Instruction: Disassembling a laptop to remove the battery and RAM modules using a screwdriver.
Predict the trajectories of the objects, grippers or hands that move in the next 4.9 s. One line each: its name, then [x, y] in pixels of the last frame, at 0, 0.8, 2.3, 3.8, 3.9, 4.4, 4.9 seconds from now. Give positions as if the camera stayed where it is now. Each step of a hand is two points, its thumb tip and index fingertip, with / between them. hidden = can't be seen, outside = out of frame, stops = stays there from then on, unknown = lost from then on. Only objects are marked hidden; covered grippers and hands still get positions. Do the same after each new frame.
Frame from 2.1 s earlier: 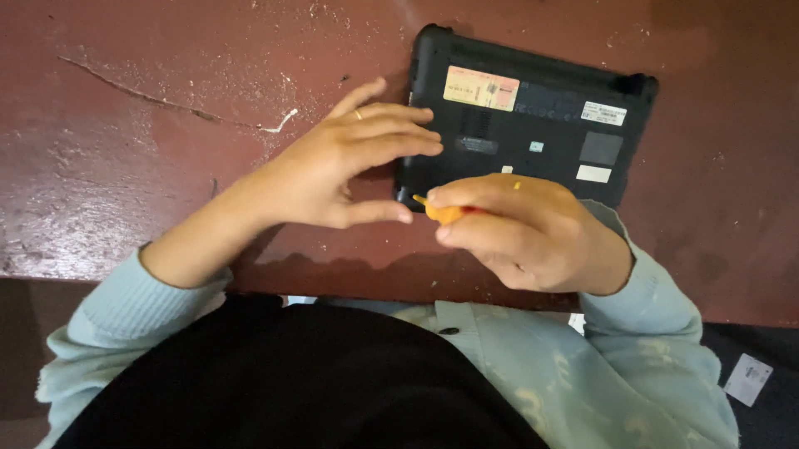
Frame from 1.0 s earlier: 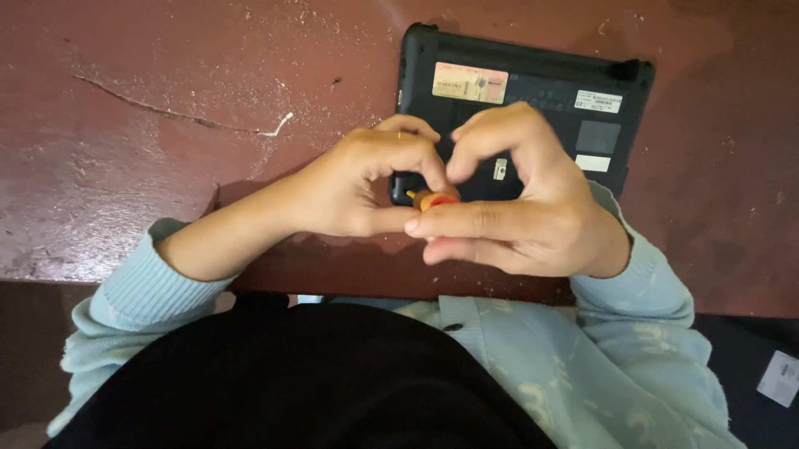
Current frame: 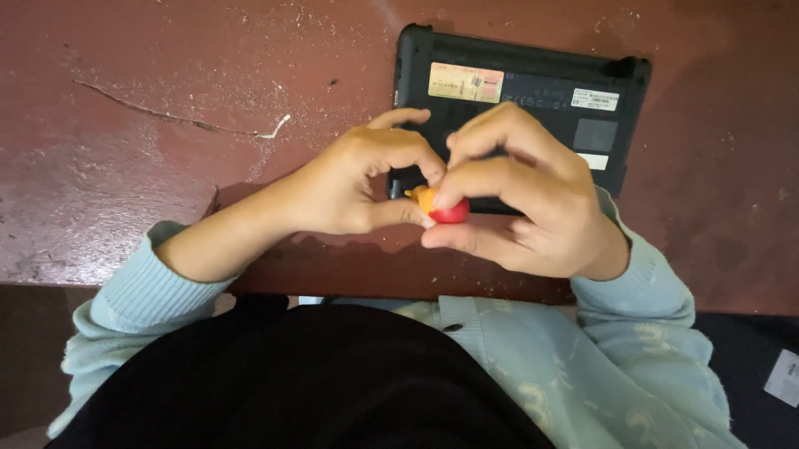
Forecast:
orange screwdriver with red cap: [432, 202] [429, 198] [427, 193] [539, 162] [537, 157] [615, 105] [715, 86]
left hand: [436, 226]/[441, 193] [423, 215]/[437, 198] [419, 212]/[447, 191] [412, 204]/[437, 150] [418, 187]/[433, 153] [301, 59]/[291, 59] [344, 74]/[341, 72]
right hand: [427, 242]/[439, 199] [439, 229]/[433, 184] [453, 192]/[424, 184] [565, 180]/[580, 123] [565, 172]/[579, 120] [676, 120]/[685, 83] [778, 93]/[774, 77]

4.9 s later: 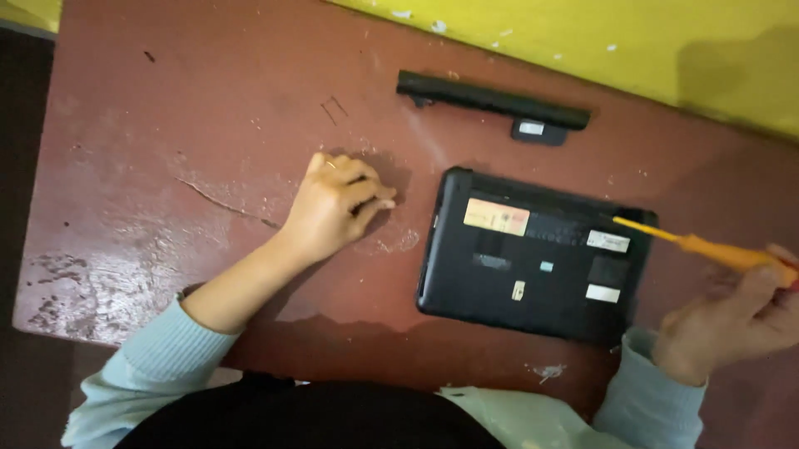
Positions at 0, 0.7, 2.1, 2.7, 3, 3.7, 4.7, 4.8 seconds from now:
black HP laptop: [534, 258] [534, 258] [528, 258] [507, 233] [510, 232] stops
orange screwdriver with red cap: [714, 251] [730, 241] [696, 294] [704, 301] stops
screwdriver with clear and blue handle: hidden hidden [632, 291] [612, 297] [625, 299] [720, 298] [705, 334] [703, 340]
left hand: [392, 200]/[391, 199] [355, 152]/[340, 155] [503, 337]/[534, 263] [481, 307]/[507, 231] [484, 306]/[512, 229] [493, 302]/[509, 230] [486, 305]/[516, 245] [488, 307]/[514, 252]
right hand: [770, 267]/[766, 253] [796, 262]/[782, 242] [652, 263]/[662, 234] [616, 330]/[628, 322] [648, 328]/[665, 310] [758, 329]/[764, 325] [761, 345]/[770, 337] [749, 363]/[770, 357]

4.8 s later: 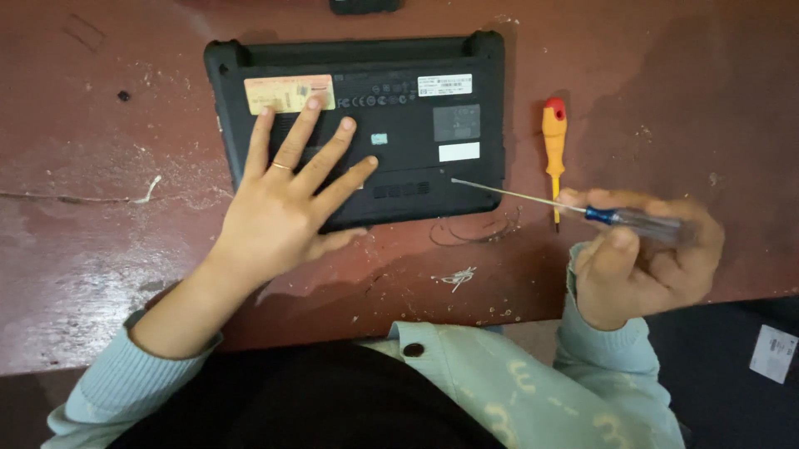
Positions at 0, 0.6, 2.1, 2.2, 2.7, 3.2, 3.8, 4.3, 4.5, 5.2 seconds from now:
orange screwdriver with red cap: [556, 160] [556, 160] [556, 160] [556, 160] [551, 138] [521, 107] stops
screwdriver with clear and blue handle: [572, 208] [546, 230] [542, 160] [530, 145] [507, 95] stops
black RAM cover panel: [401, 188] [401, 188] [401, 188] [401, 188] [401, 188] [406, 221] [91, 88] [91, 21] [100, 24] [125, 50]
left hand: [370, 232]/[373, 162] [420, 230]/[374, 175] [416, 225]/[376, 175] [414, 226]/[374, 176] [417, 226]/[384, 161] [387, 225]/[392, 223] [47, 124]/[57, 108] [70, 45]/[68, 17] [84, 89]/[63, 2] [95, 97]/[92, 42]
right hand: [625, 221]/[649, 207] [547, 253]/[553, 251] [525, 115]/[555, 68] [518, 103]/[551, 56] [534, 138]/[557, 107] [432, 230]/[427, 214] [477, 183]/[475, 176] [513, 171]/[496, 167] [497, 167]/[493, 165] [480, 162]/[479, 158]

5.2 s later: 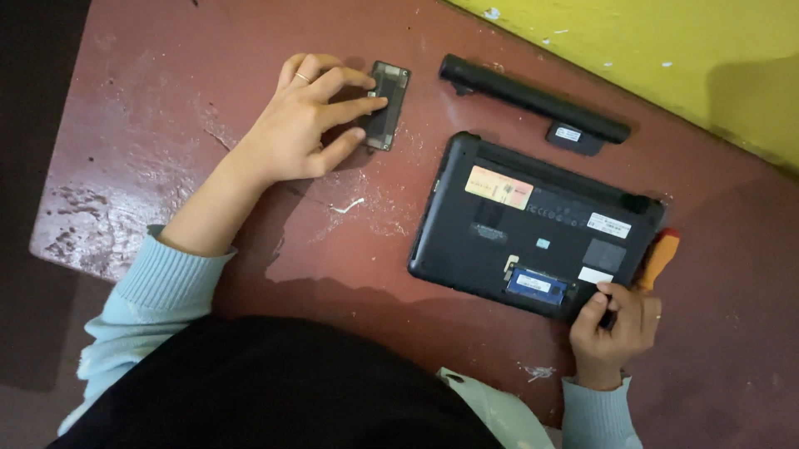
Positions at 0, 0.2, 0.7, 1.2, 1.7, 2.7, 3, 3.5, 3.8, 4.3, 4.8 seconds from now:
blue RAM module: [537, 284] [537, 284] [537, 284] [537, 284] [537, 286] [542, 289] [550, 261] [390, 168] [381, 107] [388, 104] [392, 101]
left hand: [365, 138]/[383, 102] [376, 168]/[384, 102] [390, 170]/[392, 90] [495, 309]/[513, 278] [501, 301]/[516, 278] [540, 289]/[543, 278] [546, 252]/[543, 258] [393, 161]/[393, 146] [392, 92]/[401, 87] [402, 98]/[411, 69] [472, 274]/[497, 204]
right hand: [606, 293]/[601, 287] [606, 294]/[602, 285] [600, 297]/[599, 289] [572, 307]/[565, 301] [576, 303]/[569, 299] [634, 290]/[609, 281] [629, 291]/[608, 285] [615, 280]/[600, 272] [612, 285]/[602, 274] [605, 282]/[603, 271] [592, 286]/[584, 275]

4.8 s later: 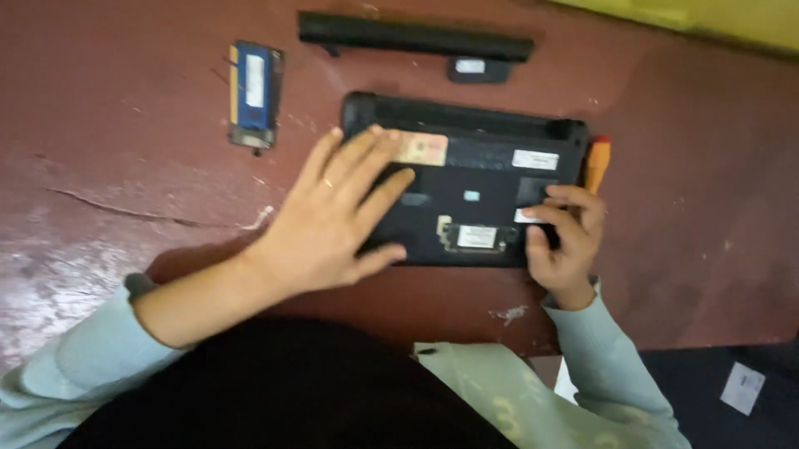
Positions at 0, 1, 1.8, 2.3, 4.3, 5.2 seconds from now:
black HP laptop: [461, 185] [461, 185] [453, 184] [454, 182] [479, 248] [464, 215]
orange screwdriver with red cap: [595, 172] [585, 187] [605, 192] stops
left hand: [408, 253]/[410, 172] [444, 276]/[433, 179] [428, 287]/[418, 188] [417, 272]/[398, 223] [344, 266]/[408, 250] [402, 228]/[362, 129]
right hand: [535, 223]/[527, 212] [562, 219]/[584, 218] [563, 222]/[564, 227] [513, 250]/[534, 227] [364, 388]/[366, 377] [461, 292]/[467, 264]

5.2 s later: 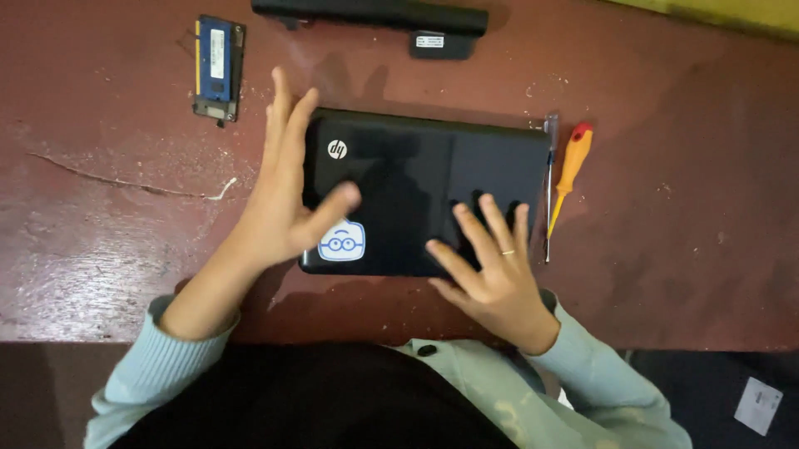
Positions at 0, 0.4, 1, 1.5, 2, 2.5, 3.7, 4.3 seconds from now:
black HP laptop: [424, 193] [421, 191] [417, 190] [419, 190] [419, 192] [420, 211] [422, 209] [412, 217]
orange screwdriver with red cap: [567, 180] [567, 180] [567, 180] [567, 180] [567, 180] [567, 180] [613, 167] [600, 302]
left hand: [353, 199]/[313, 100] [356, 279]/[294, 183] [349, 268]/[255, 187] [348, 264]/[242, 179] [323, 194]/[296, 137] [302, 168]/[291, 124] [276, 176]/[289, 132] [344, 260]/[297, 196]
right hand: [428, 276]/[432, 246] [423, 279]/[435, 243] [427, 289]/[445, 262] [456, 290]/[480, 257] [516, 248]/[519, 232] [527, 267]/[539, 252] [609, 170]/[650, 126] [550, 296]/[792, 382]

